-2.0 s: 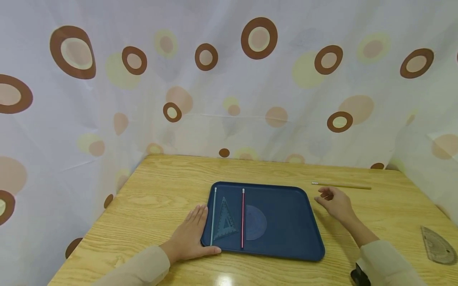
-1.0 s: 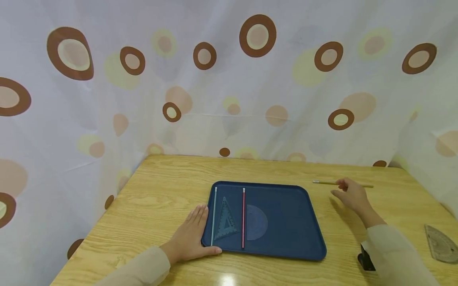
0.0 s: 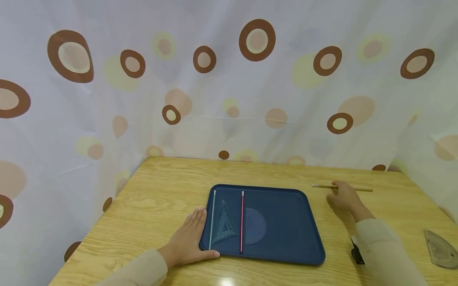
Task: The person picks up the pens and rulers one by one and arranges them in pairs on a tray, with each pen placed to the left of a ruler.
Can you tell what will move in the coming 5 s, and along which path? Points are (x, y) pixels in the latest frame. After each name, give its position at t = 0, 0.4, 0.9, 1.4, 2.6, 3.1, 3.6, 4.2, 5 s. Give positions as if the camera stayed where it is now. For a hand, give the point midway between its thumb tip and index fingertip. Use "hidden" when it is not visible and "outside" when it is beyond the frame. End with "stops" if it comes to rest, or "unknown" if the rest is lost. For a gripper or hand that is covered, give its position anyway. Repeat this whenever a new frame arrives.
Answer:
yellow pencil: (342, 188) (342, 188) (343, 191) (345, 193) (345, 199) (342, 199) (339, 201) stops
right hand: (331, 187) (331, 187) (334, 188) (336, 190) (335, 191) (336, 193) stops

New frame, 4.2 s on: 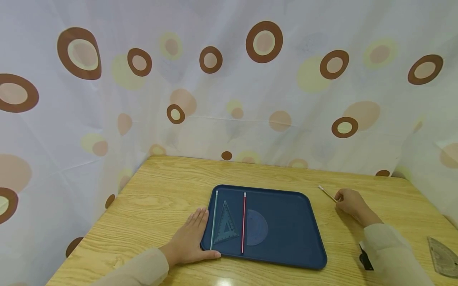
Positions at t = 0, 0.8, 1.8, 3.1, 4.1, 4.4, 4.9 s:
yellow pencil: (341, 205) (342, 207) (339, 206) (333, 208) (330, 208) (327, 208) (324, 208)
right hand: (339, 200) (338, 200) (338, 199) (334, 197) (330, 198) (327, 198) (322, 198)

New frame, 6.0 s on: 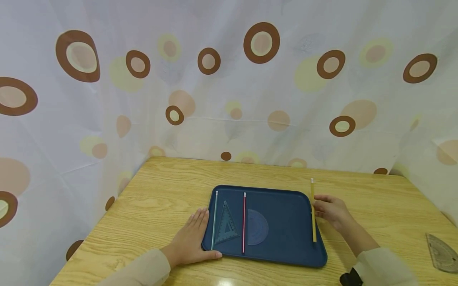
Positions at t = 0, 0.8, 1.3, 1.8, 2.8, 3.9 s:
yellow pencil: (313, 209) (302, 212) (295, 214) (291, 216) (282, 221) (276, 223)
right hand: (313, 198) (303, 201) (296, 203) (292, 205) (284, 209) (280, 213)

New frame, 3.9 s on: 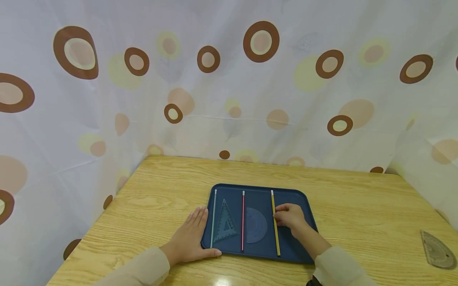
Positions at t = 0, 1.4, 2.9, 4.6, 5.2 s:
right hand: (278, 211) (278, 213) (280, 206) (303, 202) (312, 204)

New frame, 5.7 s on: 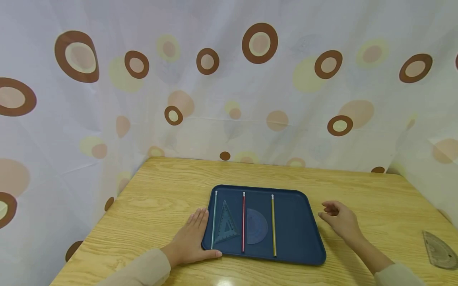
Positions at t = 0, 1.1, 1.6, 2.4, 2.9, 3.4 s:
right hand: (322, 207) (349, 208) (360, 210) (376, 213) (388, 216) (399, 220)

